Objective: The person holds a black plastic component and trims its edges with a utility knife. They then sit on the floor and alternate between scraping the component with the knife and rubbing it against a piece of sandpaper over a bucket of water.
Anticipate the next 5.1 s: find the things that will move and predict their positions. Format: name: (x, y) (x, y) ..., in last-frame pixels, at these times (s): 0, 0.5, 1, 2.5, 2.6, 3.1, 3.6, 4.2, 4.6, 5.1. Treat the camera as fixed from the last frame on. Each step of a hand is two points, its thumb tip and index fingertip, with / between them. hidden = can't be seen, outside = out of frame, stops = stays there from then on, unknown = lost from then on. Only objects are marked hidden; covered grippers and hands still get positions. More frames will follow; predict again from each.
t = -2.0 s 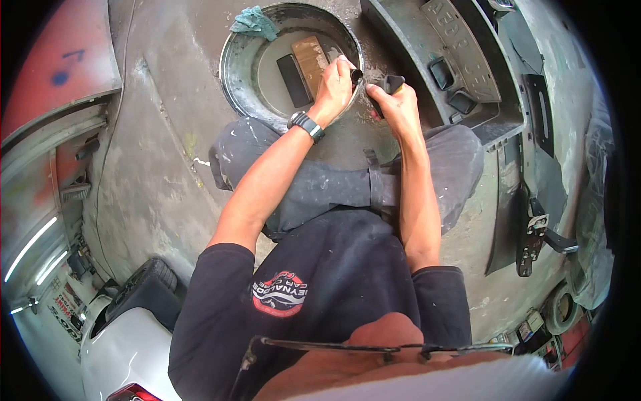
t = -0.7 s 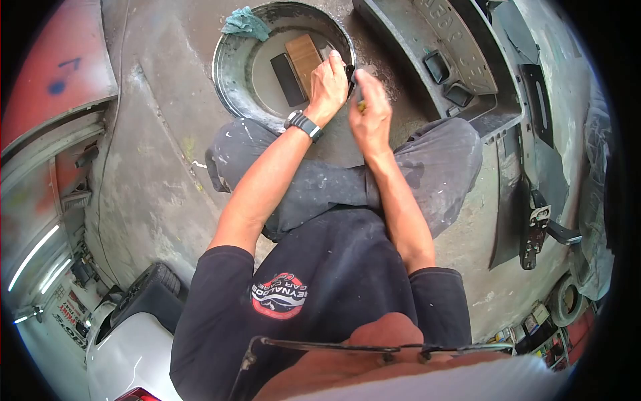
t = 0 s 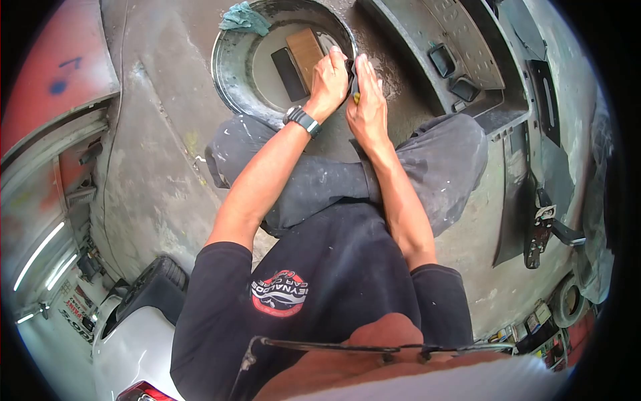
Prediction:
folded dark sandpaper with yellow backing: (356, 85) (356, 88) (386, 81) (371, 64) (356, 75) (357, 79) (375, 55) (360, 95) (358, 91) (369, 86)
left hand: (335, 46)/(345, 64) (335, 44)/(344, 63) (343, 41)/(345, 64) (348, 47)/(347, 69) (347, 47)/(347, 68) (346, 50)/(343, 69) (345, 47)/(346, 71) (338, 47)/(345, 65) stops
right hand: (360, 100)/(359, 60) (364, 97)/(359, 60) (374, 76)/(378, 74) (355, 66)/(364, 66) (353, 63)/(364, 60) (354, 66)/(362, 62) (361, 58)/(371, 53) (357, 79)/(355, 68) (357, 81)/(350, 64) (357, 78)/(356, 65)

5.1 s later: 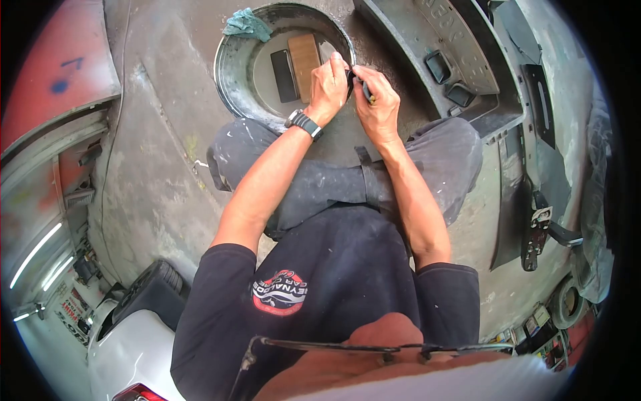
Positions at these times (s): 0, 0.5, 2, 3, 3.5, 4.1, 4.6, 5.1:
small black plastic ring component: (350, 75) (348, 73) (329, 38) (326, 40) (320, 53) (324, 62) (328, 63) (332, 67)
folded dark sandpaper with yellow backing: (367, 91) (375, 76) (382, 62) (377, 71) (360, 75) (361, 71) (365, 66) (362, 71)
left hand: (336, 53)/(345, 69) (341, 50)/(344, 73) (307, 46)/(319, 23) (310, 39)/(329, 29) (291, 37)/(326, 53) (300, 41)/(330, 59) (305, 42)/(333, 61) (308, 41)/(336, 60)
right hand: (356, 84)/(354, 71) (360, 72)/(368, 75) (376, 54)/(379, 49) (363, 54)/(358, 51) (337, 63)/(337, 69) (333, 66)/(340, 76) (336, 62)/(344, 69) (336, 69)/(347, 75)

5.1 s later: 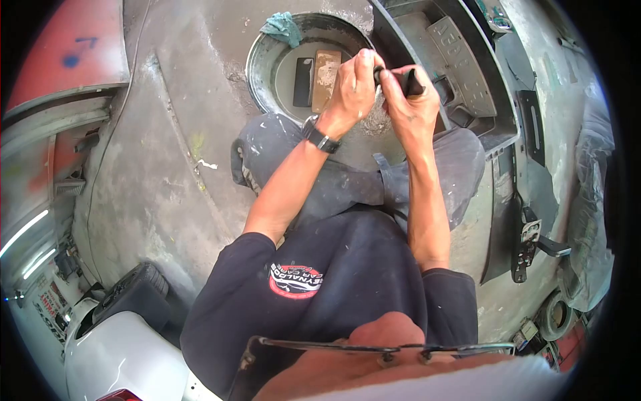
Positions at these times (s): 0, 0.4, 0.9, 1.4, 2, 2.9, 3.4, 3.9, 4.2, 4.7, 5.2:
small black plastic ring component: (379, 75) (381, 74) (363, 65) (360, 66) (357, 66) (363, 67) (363, 64) (376, 75) (378, 74) (375, 64) (376, 70)
folded dark sandpaper with yellow backing: (404, 82) (408, 80) (398, 79) (396, 76) (389, 85) (393, 74) (413, 84) (403, 80) (403, 83) (412, 80) (401, 78)
left hand: (365, 49)/(380, 70) (367, 52)/(377, 71) (345, 45)/(370, 60) (339, 48)/(364, 64) (338, 48)/(361, 60) (336, 45)/(368, 64) (335, 41)/(366, 64) (361, 49)/(372, 73) (365, 47)/(375, 76) (360, 42)/(379, 61) (361, 45)/(376, 65)
right hand: (383, 77)/(390, 84) (387, 72)/(393, 77) (379, 71)/(381, 79) (376, 70)/(380, 76) (370, 73)/(377, 79) (376, 64)/(379, 73) (396, 72)/(397, 79) (384, 73)/(387, 79) (383, 76)/(386, 82) (402, 67)/(401, 70) (381, 69)/(384, 76)

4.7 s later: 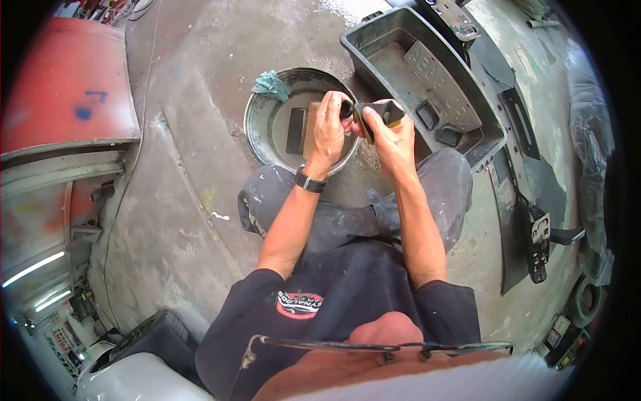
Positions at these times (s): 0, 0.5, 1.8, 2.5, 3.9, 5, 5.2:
small black plastic ring component: (346, 109) (347, 115) (351, 118) (356, 105) (352, 103) (359, 101) (361, 103)
folded dark sandpaper with yellow backing: (379, 116) (370, 117) (373, 133) (380, 112) (377, 117) (370, 132) (377, 125)
left hand: (330, 93)/(349, 106) (330, 96)/(348, 110) (340, 100)/(351, 116) (343, 98)/(354, 93) (340, 98)/(348, 93) (350, 103)/(351, 92) (355, 106)/(356, 94)
right hand: (368, 107)/(368, 110) (351, 113)/(356, 119) (356, 126)/(359, 132) (363, 105)/(365, 115) (361, 106)/(362, 118) (366, 119)/(367, 108) (370, 115)/(371, 111)

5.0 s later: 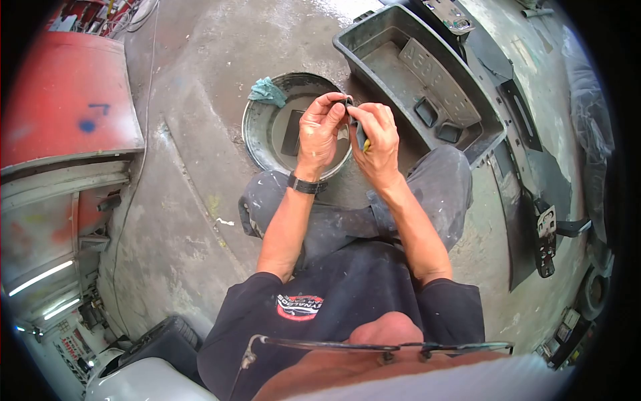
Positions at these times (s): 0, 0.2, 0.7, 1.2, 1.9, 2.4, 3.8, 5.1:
small black plastic ring component: (349, 103) (350, 105) (353, 104) (346, 103) (351, 107) (354, 109) (353, 120) (351, 119)
folded dark sandpaper with yellow backing: (361, 133) (367, 126) (369, 131) (354, 140) (374, 129) (367, 150) (374, 115) (372, 150)
left hand: (340, 106)/(341, 95) (345, 108)/(345, 96) (345, 107)/(346, 96) (335, 103)/(338, 93) (348, 111)/(347, 98) (346, 113)/(348, 102) (345, 108)/(356, 114) (340, 114)/(350, 112)
right hand: (356, 121)/(356, 110) (359, 117)/(360, 113) (361, 125)/(361, 109) (351, 127)/(350, 113) (360, 120)/(360, 112) (365, 131)/(365, 120) (364, 118)/(375, 119) (375, 140)/(360, 114)

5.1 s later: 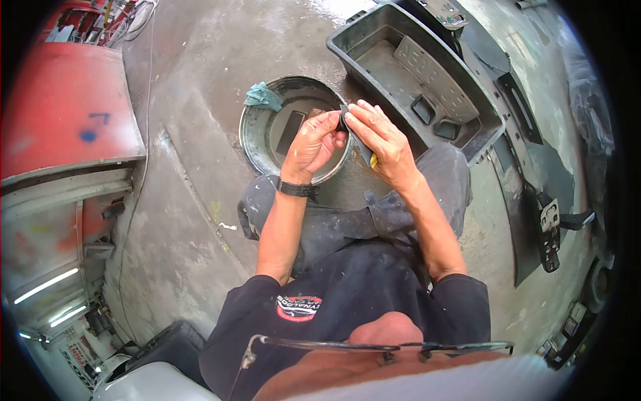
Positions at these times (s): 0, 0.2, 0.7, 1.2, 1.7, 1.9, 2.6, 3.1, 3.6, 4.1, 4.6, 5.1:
small black plastic ring component: (343, 120) (343, 123) (348, 124) (351, 120) (341, 114) (338, 112) (341, 110) (349, 117) (344, 114) (345, 113) (340, 112) (335, 106)
folded dark sandpaper with yellow backing: (365, 150) (368, 154) (368, 142) (366, 126) (350, 161) (364, 153) (384, 124) (372, 116) (368, 117) (367, 124) (363, 116) (359, 109)
left hand: (331, 116)/(342, 113) (331, 115)/(344, 118) (336, 116)/(347, 116) (339, 116)/(346, 110) (330, 111)/(337, 109) (326, 109)/(336, 105) (328, 112)/(335, 98) (338, 118)/(345, 106) (334, 115)/(340, 103) (334, 113)/(342, 101) (328, 108)/(339, 99) (322, 106)/(331, 94)
right hand: (367, 140)/(350, 115) (366, 144)/(349, 121) (366, 139)/(357, 109) (361, 128)/(356, 111) (354, 146)/(343, 118) (370, 146)/(358, 118) (376, 116)/(372, 118) (355, 113)/(360, 119) (352, 112)/(354, 121) (353, 118)/(356, 130) (351, 114)/(360, 118) (339, 109)/(350, 109)

